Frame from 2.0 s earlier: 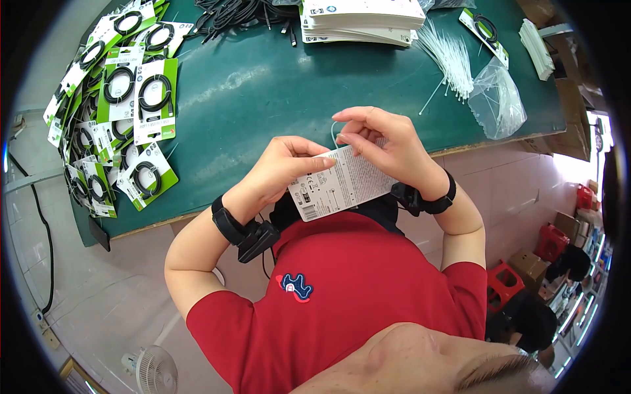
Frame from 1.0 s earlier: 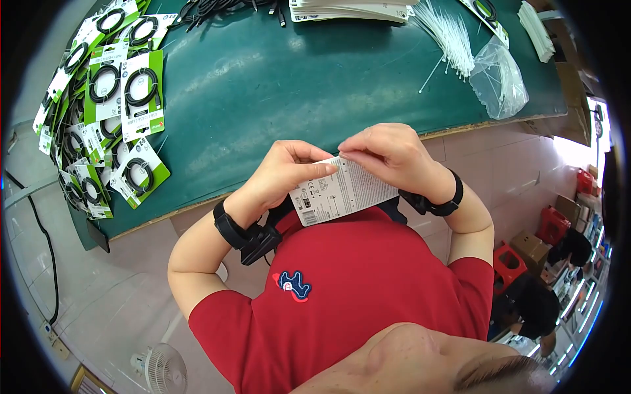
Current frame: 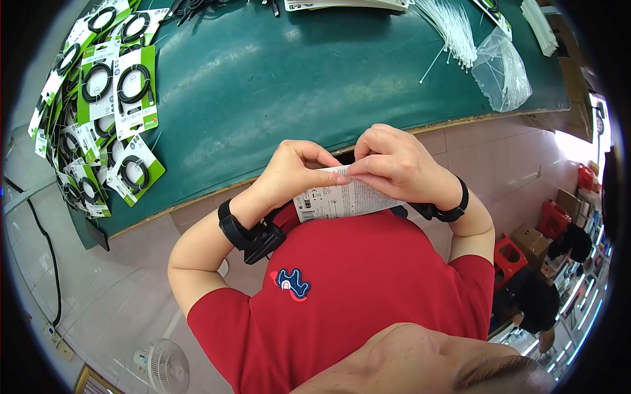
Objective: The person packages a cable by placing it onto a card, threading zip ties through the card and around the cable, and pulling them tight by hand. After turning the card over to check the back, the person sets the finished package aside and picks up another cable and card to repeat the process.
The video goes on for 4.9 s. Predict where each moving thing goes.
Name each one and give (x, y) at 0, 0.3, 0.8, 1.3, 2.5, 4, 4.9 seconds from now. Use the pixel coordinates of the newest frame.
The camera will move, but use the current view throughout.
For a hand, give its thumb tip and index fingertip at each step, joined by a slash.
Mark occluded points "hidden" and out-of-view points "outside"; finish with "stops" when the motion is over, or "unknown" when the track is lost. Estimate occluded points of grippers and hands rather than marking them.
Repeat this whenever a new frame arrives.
green and white packaging card: (347, 193) (349, 192) (347, 194) (348, 196) (344, 188) (351, 178) (347, 179)
white zip tie: hidden hidden hidden hidden hidden (350, 148) (344, 178)
left hand: (346, 179)/(340, 171) (345, 176)/(338, 168) (344, 176)/(336, 170) (346, 178)/(335, 173) (340, 171)/(332, 166) (322, 193)/(330, 188) (322, 188)/(327, 186)
right hand: (362, 175)/(358, 170) (366, 171)/(360, 166) (361, 176)/(353, 174) (363, 179)/(353, 176) (361, 174)/(352, 168) (356, 159)/(356, 153) (361, 176)/(352, 167)

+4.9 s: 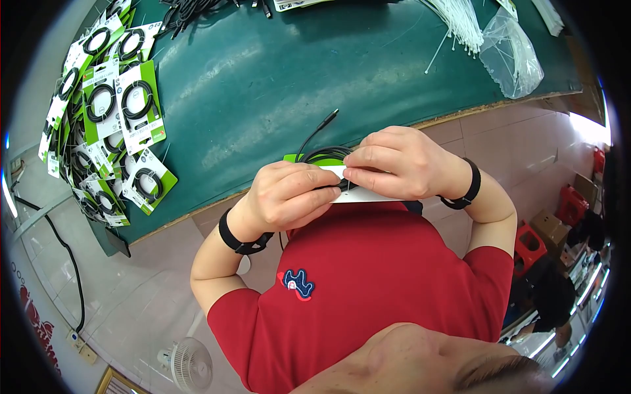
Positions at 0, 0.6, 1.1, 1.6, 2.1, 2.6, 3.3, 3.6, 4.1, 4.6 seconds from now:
green and white packaging card: (351, 183) (346, 181) (350, 182) (352, 179) (345, 153) (334, 114) (330, 113) (334, 114) (351, 121) (349, 133)
coiled black cable: (327, 164) (327, 162) (327, 160) (328, 158) (329, 142) (322, 128) (311, 108) (312, 111) (320, 119) (332, 134)
white zip tie: (348, 182) (341, 182) (347, 183) (344, 176) (335, 155) (323, 136) (325, 136) (325, 139) (341, 134) (357, 170)
right hand: (365, 179)/(355, 171) (365, 187)/(356, 181) (365, 180)/(355, 175) (366, 175)/(355, 173) (372, 155)/(353, 148) (351, 162)/(331, 159) (327, 143)/(323, 137) (327, 149)/(327, 144) (353, 157)/(347, 151) (390, 165)/(387, 153)

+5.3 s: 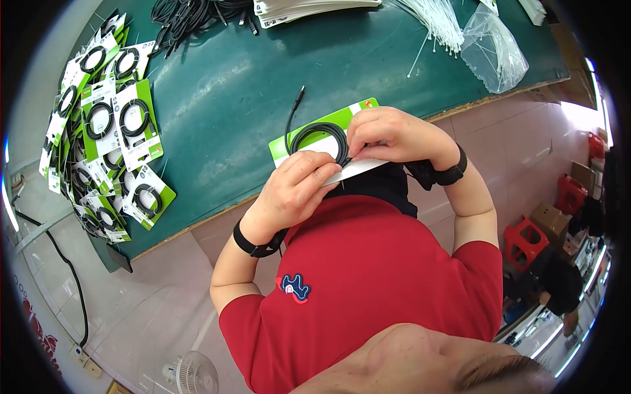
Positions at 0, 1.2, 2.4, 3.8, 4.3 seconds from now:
green and white packaging card: (331, 146) (324, 152) (332, 149) (309, 118) (317, 127)
coiled black cable: (318, 147) (321, 150) (319, 154) (284, 132) (301, 139)
white zip tie: (342, 180) (339, 165) (332, 170) (305, 147) (301, 112)
white zip tie: (418, 57) (418, 57) (418, 57) (418, 57) (407, 48)
left hand: (330, 185)/(337, 167) (308, 143)/(305, 123) (305, 141)/(303, 132) (264, 129)/(262, 110) (284, 145)/(287, 130)
right hand: (360, 161)/(360, 155) (333, 133)/(327, 121) (385, 148)/(378, 150) (380, 98)/(370, 96) (429, 49)/(425, 49)

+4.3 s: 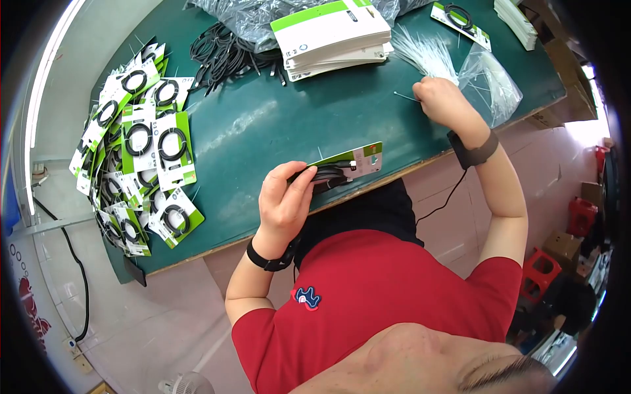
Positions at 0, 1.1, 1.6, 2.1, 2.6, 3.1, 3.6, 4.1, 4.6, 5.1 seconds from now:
green and white packaging card: (333, 167) (333, 173) (334, 176) (336, 180) (337, 181) (331, 177) (327, 174) (330, 179) (327, 181) (345, 215)
coiled black cable: (320, 176) (324, 181) (324, 182) (327, 187) (329, 187) (325, 180) (320, 180) (325, 187) (320, 187) hidden
white zip tie: (320, 155) (317, 158) (317, 160) (324, 172) (320, 165) (315, 157) (309, 155) (309, 161) hidden hidden
white zip tie: (409, 98) (321, 118) (321, 133) (320, 147) (322, 179) (330, 174) (323, 183) (332, 179) (328, 179) (339, 187)
left hand: (306, 181)/(310, 169) (315, 191)/(312, 180) (316, 193)/(315, 181) (317, 197)/(317, 187) (317, 196)/(316, 187) (317, 187)/(315, 177) (314, 180)/(312, 171) (317, 193)/(319, 181) (316, 185)/(313, 174) unknown
right hand: (427, 97)/(423, 97) (319, 118)/(319, 121) (317, 133)/(320, 138) (318, 146)/(320, 151) (317, 168)/(322, 174) (334, 159)/(331, 153) (337, 204)/(336, 197) (338, 173)/(336, 189) (335, 191)/(333, 192) (341, 194)/(342, 192)

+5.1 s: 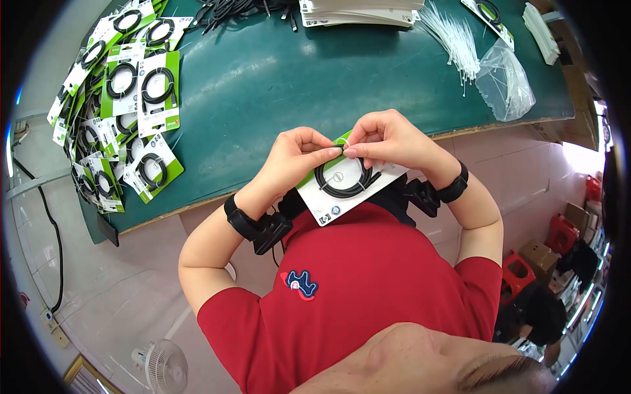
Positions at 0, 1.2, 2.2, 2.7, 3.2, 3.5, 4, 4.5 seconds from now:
white zip tie: (346, 145) (349, 143) (342, 146) (339, 148) (346, 149) (341, 146) (337, 148) (336, 153)

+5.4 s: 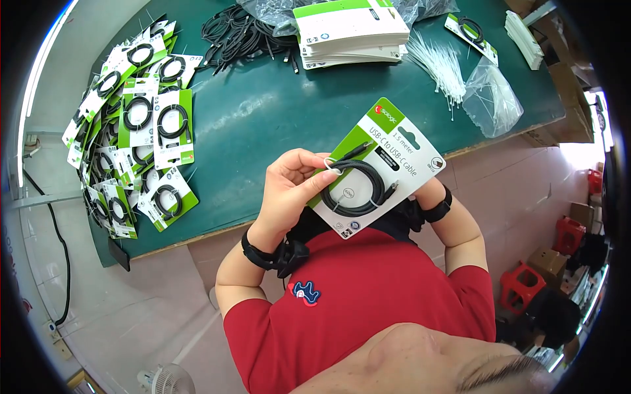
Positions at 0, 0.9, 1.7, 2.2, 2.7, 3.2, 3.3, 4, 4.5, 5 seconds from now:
green and white packaging card: (373, 169) (361, 156) (327, 142) (323, 145) (321, 143) (322, 145) stops
coiled black cable: (352, 187) (345, 170) (331, 148) (328, 152) stops
white zip tie: (375, 203) (368, 179) hidden hidden (342, 132) (340, 133) (340, 132) (340, 133) (354, 128) hidden
white zip tie: (330, 164) (326, 150) (313, 148) hidden hidden hidden hidden hidden hidden hidden
left hand: (331, 175)/(326, 166) (320, 158)/(316, 146) (320, 172)/(311, 155) (325, 178)/(318, 162) (326, 176)/(316, 164) (328, 176)/(318, 167) (327, 176)/(318, 166) (331, 175)/(327, 169) (326, 172)/(322, 162) (316, 150)/(311, 140)
right hand: (373, 178)/(353, 149) (350, 167)/(340, 138) (345, 142)/(339, 122) (339, 140)/(330, 128) (351, 165)/(342, 157) (359, 163)/(348, 158) (358, 163)/(348, 158) (356, 164)/(348, 159) (349, 173)/(343, 162) (337, 138)/(334, 129)

